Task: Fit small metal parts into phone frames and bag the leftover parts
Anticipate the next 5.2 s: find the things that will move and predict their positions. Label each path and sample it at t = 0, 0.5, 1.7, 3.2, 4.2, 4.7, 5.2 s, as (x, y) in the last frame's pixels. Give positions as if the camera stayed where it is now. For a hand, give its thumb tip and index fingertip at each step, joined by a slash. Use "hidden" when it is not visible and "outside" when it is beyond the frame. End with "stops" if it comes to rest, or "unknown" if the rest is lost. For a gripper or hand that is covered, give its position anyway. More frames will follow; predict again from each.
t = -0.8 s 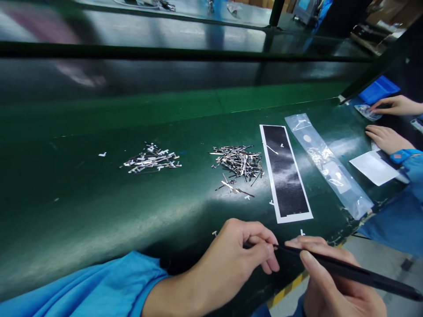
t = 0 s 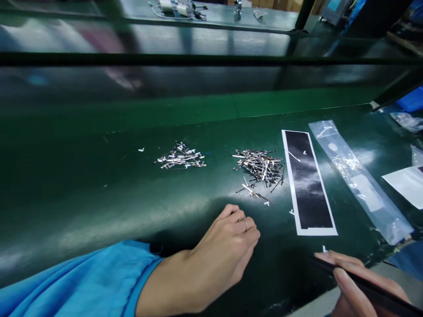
black tweezers: (370, 285) (360, 276) (308, 219) (329, 249) (357, 263) (393, 268) (383, 258)
thin black metal strip: (261, 245) (246, 239) hidden hidden hidden hidden hidden
thin black metal strip: (259, 195) (259, 195) (286, 204) (285, 212) (290, 232) (294, 232) (298, 230)
left hand: (254, 242)/(254, 257) (240, 186)/(237, 193) (291, 208)/(295, 211) (292, 216)/(295, 234) (305, 243)/(307, 261) (307, 236)/(309, 249) (311, 229)/(313, 242)

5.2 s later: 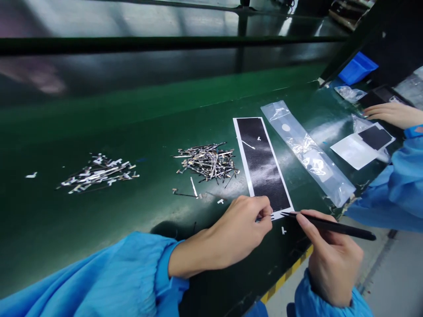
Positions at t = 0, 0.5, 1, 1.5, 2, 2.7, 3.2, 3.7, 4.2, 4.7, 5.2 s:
black tweezers: (329, 225) (325, 223) (310, 223) (310, 222) (320, 233) (311, 239) (314, 241) (312, 272) (290, 248) (321, 240) (310, 225)
thin black metal strip: (266, 216) (260, 207) (259, 212) (259, 213) (250, 227) (244, 235) (246, 235) (247, 235) (252, 243) (251, 220) (259, 212)
left hand: (267, 216)/(269, 229) (263, 207)/(264, 218) (262, 211)/(264, 223) (262, 210)/(265, 221) (256, 226)/(258, 240) (249, 237)/(258, 246) (251, 241)/(259, 248) (253, 240)/(259, 246) (258, 247)/(267, 256) (252, 219)/(259, 231) (257, 211)/(264, 221)
right hand: (301, 219)/(300, 216) (297, 216)/(299, 213) (285, 217)/(287, 214) (285, 216)/(287, 214) (295, 227)/(297, 224) (284, 233)/(286, 231) (286, 234)/(289, 231) (278, 254)/(279, 247) (263, 247)/(261, 252) (291, 234)/(288, 228) (284, 220)/(285, 217)

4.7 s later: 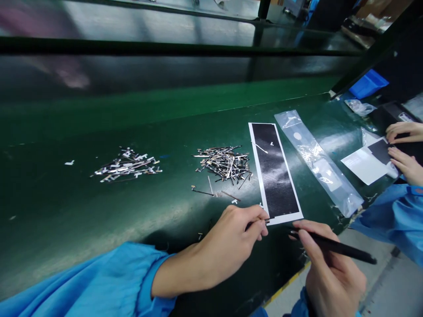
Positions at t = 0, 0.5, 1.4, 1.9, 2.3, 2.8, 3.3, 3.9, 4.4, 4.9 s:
black tweezers: (332, 246) (320, 232) (322, 230) (317, 232) (319, 229) (317, 234) (316, 231) (328, 243) stops
thin black metal strip: (264, 221) (271, 215) (269, 215) (267, 215) (267, 216) (264, 215) (264, 216) (265, 229) (266, 235) (266, 236)
left hand: (265, 220)/(271, 232) (269, 213)/(275, 224) (269, 215)/(274, 226) (269, 214)/(272, 225) (268, 216)/(271, 226) (266, 213)/(269, 223) (266, 214)/(269, 224) (270, 232)/(275, 239) (270, 237)/(276, 243) (268, 239)/(274, 244)
right hand: (302, 237)/(299, 232) (294, 225)/(294, 222) (303, 224)/(303, 223) (293, 223)/(293, 224) (298, 223)/(299, 221) (292, 224)/(293, 223) (293, 223)/(295, 222) (304, 235)/(305, 232) (300, 237)/(302, 234) (299, 238)/(301, 233)

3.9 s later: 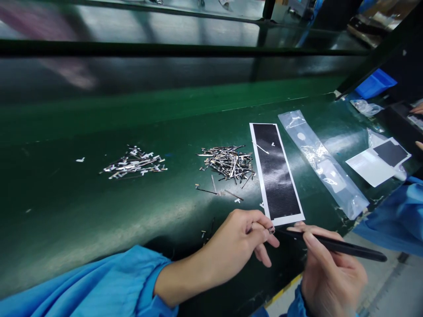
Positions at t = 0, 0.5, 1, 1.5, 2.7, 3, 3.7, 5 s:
black tweezers: (332, 244) (331, 246) (331, 246) (335, 249) (349, 269) (352, 271) (322, 248) (306, 251)
thin black metal strip: (267, 229) (268, 234) (268, 236) (267, 237) (265, 232) (249, 234) (213, 238) hidden
thin black metal strip: (234, 195) (234, 195) (234, 195) (234, 195) (234, 195) (234, 195) hidden (269, 248)
left hand: (272, 231)/(277, 238) (272, 237)/(278, 243) (271, 238)/(277, 244) (272, 240)/(277, 246) (272, 231)/(273, 245) (258, 240)/(255, 262) (216, 218)/(215, 227) (268, 248)/(268, 269)
right hand: (307, 236)/(308, 233) (303, 238)/(305, 235) (302, 238)/(304, 234) (302, 239)/(305, 235) (303, 245)/(314, 240) (307, 248)/(318, 244) (283, 232)/(292, 228) (279, 250)/(273, 248)

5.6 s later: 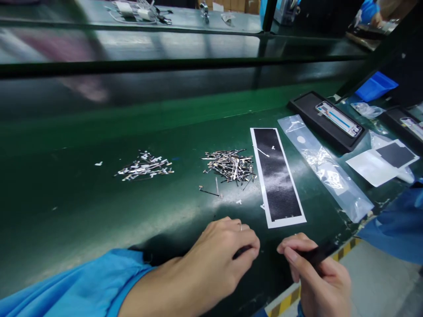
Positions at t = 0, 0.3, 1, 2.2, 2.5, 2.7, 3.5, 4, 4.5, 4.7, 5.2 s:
black tweezers: (316, 255) (315, 250) (280, 238) hidden hidden (275, 247) (278, 257) (276, 248) (273, 254) (282, 251) (285, 263)
thin black metal strip: (209, 192) (209, 192) (224, 224) hidden hidden hidden hidden hidden hidden hidden hidden
thin silver and black metal strip: (217, 186) (217, 186) (217, 186) (215, 186) (214, 185) (215, 201) (222, 232) (253, 242) (247, 256) (244, 261) (243, 263)
left hand: (255, 246)/(255, 264) (219, 223)/(218, 231) (231, 227)/(229, 234) (226, 189)/(224, 197) (217, 184)/(216, 197) (223, 189)/(218, 200) (235, 214)/(236, 239) (240, 216)/(249, 234) (228, 276)/(247, 268) (235, 258)/(234, 284) (234, 277)/(229, 296)
right hand: (290, 252)/(284, 250) (285, 249)/(286, 244) (255, 237)/(252, 236) unknown

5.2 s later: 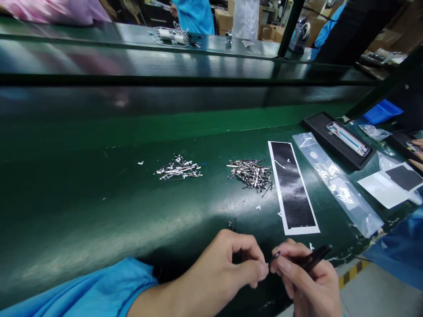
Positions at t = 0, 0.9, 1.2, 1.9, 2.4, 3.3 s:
black tweezers: (309, 261) (342, 248) (332, 244) (331, 244) (344, 249) (353, 267)
thin silver and black metal strip: (273, 258) hidden hidden hidden hidden (284, 248)
left hand: (265, 270)/(261, 286) (283, 237)/(283, 243) (278, 251)/(283, 246) (279, 253)/(284, 246) (279, 245)/(283, 250) (286, 251)/(296, 265)
right hand: (281, 257)/(279, 254) (316, 243)/(313, 238) (309, 236)/(308, 235) (309, 234)/(307, 234) (326, 238)/(324, 236) (321, 256)/(327, 254)

